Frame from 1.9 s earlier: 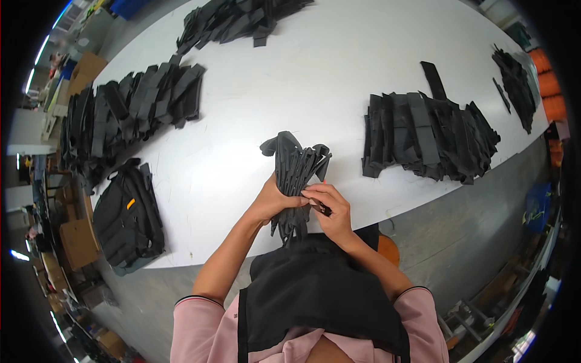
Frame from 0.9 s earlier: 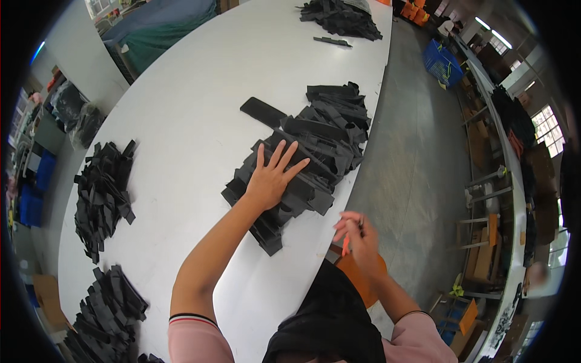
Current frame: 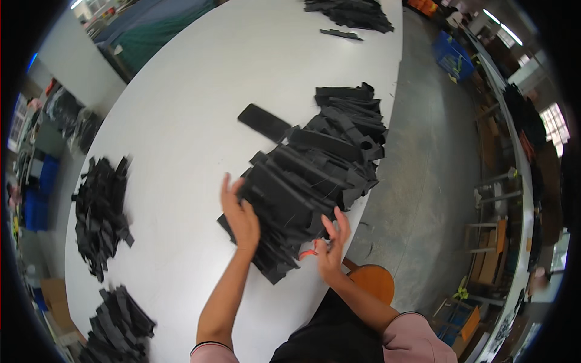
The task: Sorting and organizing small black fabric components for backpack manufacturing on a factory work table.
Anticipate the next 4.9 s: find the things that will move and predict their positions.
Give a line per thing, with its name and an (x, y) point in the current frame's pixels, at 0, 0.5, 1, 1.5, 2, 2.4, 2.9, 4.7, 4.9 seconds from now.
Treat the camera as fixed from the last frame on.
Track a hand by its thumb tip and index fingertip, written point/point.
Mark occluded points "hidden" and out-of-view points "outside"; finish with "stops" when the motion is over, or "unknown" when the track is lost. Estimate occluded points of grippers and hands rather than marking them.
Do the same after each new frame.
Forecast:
thread snips with orange cord: (330, 243) hidden hidden hidden hidden (111, 188) (105, 186) (231, 332) (227, 325)
stacked row of black fabric strips: (309, 177) (321, 152) (303, 175) (310, 164) (296, 164) stops
tangled heap of black fabric strips: (102, 211) (102, 211) (102, 211) (102, 211) (102, 211) (102, 211) (99, 213) (139, 269) (139, 269)
left hand: (245, 200)/(242, 179) (281, 188)/(254, 163) (286, 242)/(247, 237) (302, 214)/(262, 217) (219, 243)/(194, 243) (107, 263)/(90, 263) (97, 236)/(85, 244) (218, 359)/(225, 345) (225, 354)/(234, 344)
right hand: (320, 240)/(324, 217) (383, 97)/(381, 86) (342, 112)/(344, 107) (359, 89)/(361, 87) (275, 43)/(268, 45) (111, 198)/(116, 197) (112, 199)/(111, 183) (234, 344)/(232, 338) (227, 335)/(229, 332)

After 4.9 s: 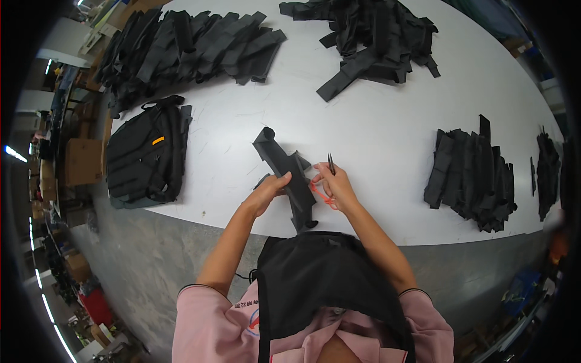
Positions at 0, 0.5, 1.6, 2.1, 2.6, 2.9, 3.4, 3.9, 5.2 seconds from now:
thread snips with orange cord: (331, 165) (348, 160) (354, 165) (340, 182) (327, 199) (351, 185) (331, 183) (305, 175) (343, 183)
small bunch of black fabric strips: (287, 177) (326, 158) (287, 170) (275, 168) (263, 168) (325, 177) (274, 183) (266, 183) (311, 179)
black fabric strip: hidden (347, 150) (325, 180) (321, 175) (321, 175) (337, 166) (311, 179) (311, 179) (331, 183)
left hand: (292, 175)/(300, 181) (306, 161)/(308, 165) (293, 159)/(284, 158) (280, 154)/(272, 155) (256, 145)/(272, 154) (329, 197)/(319, 164) (280, 177)/(283, 175) (274, 180)/(275, 176) (325, 181)/(319, 173)
right hand: (319, 169)/(317, 169) (332, 161)/(340, 168) (345, 167)/(354, 157) (309, 201)/(303, 194) (324, 205)/(328, 195) (337, 188)/(340, 184) (328, 186)/(334, 178) (310, 182)/(309, 176) (331, 183)/(336, 178)

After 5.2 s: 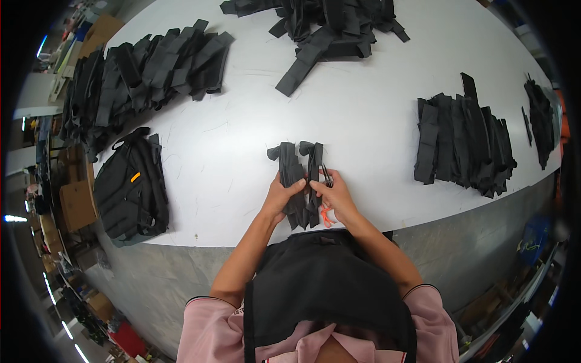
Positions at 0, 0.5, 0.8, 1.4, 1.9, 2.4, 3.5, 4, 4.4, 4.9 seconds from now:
thread snips with orange cord: (327, 177) (333, 173) (358, 173) (332, 178) (349, 162) (366, 146) (425, 115) (432, 79) (436, 45) (435, 1)
tangled heap of black fabric strips: (331, 25) (331, 25) (331, 25) (331, 25) (331, 25) (331, 25) (331, 25) outside outside (309, 2)
small bunch of black fabric strips: (291, 181) (277, 180) (261, 180) (267, 171) (284, 168) (293, 168) hidden hidden hidden hidden
black fabric strip: (314, 180) (329, 179) (346, 173) (308, 157) (304, 156) (349, 156) hidden hidden hidden hidden
black fabric strip: hidden (307, 174) (318, 158) (317, 173) (319, 166) (365, 170) hidden hidden hidden hidden
bundle of black fabric strips: hidden hidden hidden hidden hidden hidden hidden (324, 68) (265, 90) (197, 181)
black fabric strip: hidden hidden hidden hidden hidden hidden hidden hidden (317, 72) (244, 151)
left hand: (305, 182)/(299, 173) (282, 166)/(286, 165) (262, 162)/(269, 162) (268, 157)/(276, 157) (289, 156)/(288, 157) (293, 163)/(303, 157) (354, 109)/(358, 82) (314, 91)/(307, 67) (277, 102)/(276, 78) (200, 204)/(221, 156)
right hand: (314, 181)/(319, 173) (332, 177)/(333, 173) (353, 174)/(354, 172) (346, 168)/(327, 159) (318, 152)/(328, 145) (350, 152)/(364, 155) (414, 109)/(405, 110) (327, 17)/(349, 8) outside (408, 1)/outside

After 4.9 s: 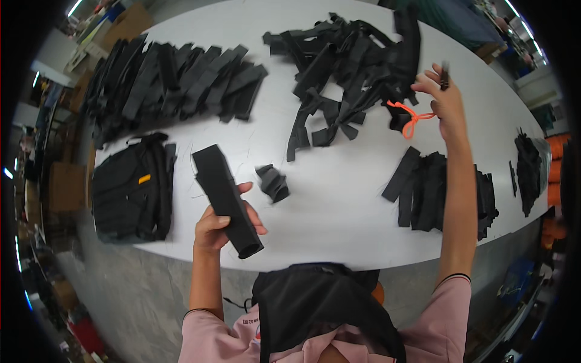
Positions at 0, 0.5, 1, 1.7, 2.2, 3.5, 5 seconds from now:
thread snips with orange cord: (444, 78) (287, 240) (260, 238) (291, 208) (304, 227) (275, 227) (360, 239)
tangled heap of black fabric strips: (350, 68) (344, 85) stops
bundle of black fabric strips: (227, 200) (232, 249) (237, 249) (265, 235) (256, 228) (251, 241) (317, 236)
black fabric strip: (272, 182) (262, 209) (262, 209) (281, 204) hidden hidden hidden
black fabric strip: hidden (286, 149) (286, 149) (292, 168) (273, 192) (273, 192) hidden
left hand: (229, 220)/(250, 182) (230, 242)/(237, 240) (237, 240)/(242, 240) (260, 223)/(273, 222) (260, 217)/(264, 215) (250, 226)/(256, 225) (312, 243)/(331, 235)
right hand: (423, 78)/(427, 70) (284, 245)/(287, 238) (271, 238)/(264, 236) (295, 218)/(295, 212) (306, 236)/(306, 222) (286, 231)/(278, 227) (352, 259)/(348, 253)

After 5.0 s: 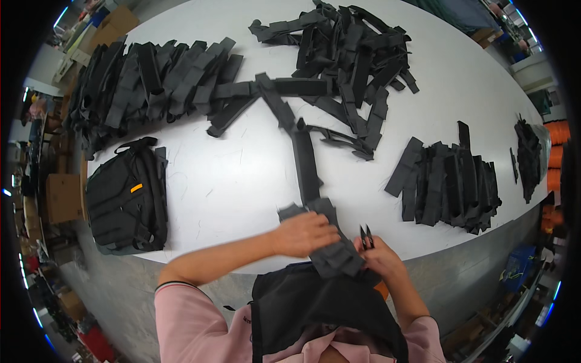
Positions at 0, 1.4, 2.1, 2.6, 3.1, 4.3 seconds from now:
thread snips with orange cord: (367, 239) (309, 224) (278, 236) (279, 205) (281, 175) hidden
bundle of black fabric strips: (322, 238) (259, 219) (243, 229) (235, 233) (263, 236) (263, 225)
left hand: (318, 245)/(337, 236) (271, 215)/(263, 210) (251, 222)/(249, 224) (242, 227)/(241, 228) (272, 237)/(276, 228) (280, 240)/(278, 232)
right hand: (360, 259)/(356, 253) (312, 229)/(310, 216) (292, 242)/(285, 239) (288, 247)/(286, 241) (284, 181)/(289, 175) (280, 216)/(276, 207)

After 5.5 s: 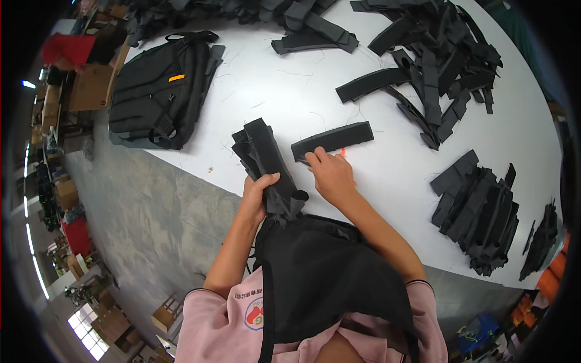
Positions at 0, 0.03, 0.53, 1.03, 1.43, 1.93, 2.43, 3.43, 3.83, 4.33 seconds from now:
thread snips with orange cord: (306, 161) (305, 162) (369, 162) (363, 151) (350, 160) (331, 174) (317, 166) (309, 162) (364, 127) (356, 176)
bundle of black fabric strips: (270, 170) (269, 170) (287, 146) (280, 178) (306, 158) (286, 166) (286, 167) (279, 167) (266, 167) (301, 168)
black fabric strip: (332, 141) (332, 141) (332, 141) (346, 124) hidden hidden hidden hidden hidden hidden
black fabric strip: (372, 84) (372, 84) (372, 84) (372, 84) (350, 116) (336, 123) (336, 123) (336, 123) (336, 123) (326, 151)
left hand: (275, 176)/(278, 166) (275, 177)/(278, 166) (300, 159)/(298, 151) (280, 165)/(286, 172) (317, 154)/(315, 151) (297, 161)/(290, 157) (294, 162)/(289, 157) (287, 163)/(283, 159) (269, 163)/(267, 159) (295, 175)/(304, 162)
right hand: (313, 168)/(312, 161) (311, 166)/(310, 160) (359, 164)/(364, 156) (353, 160)/(358, 160) (333, 195)/(329, 183) (336, 181)/(336, 170) (326, 175)/(322, 167) (318, 169)/(314, 160) (355, 128)/(368, 112) (347, 186)/(349, 179)

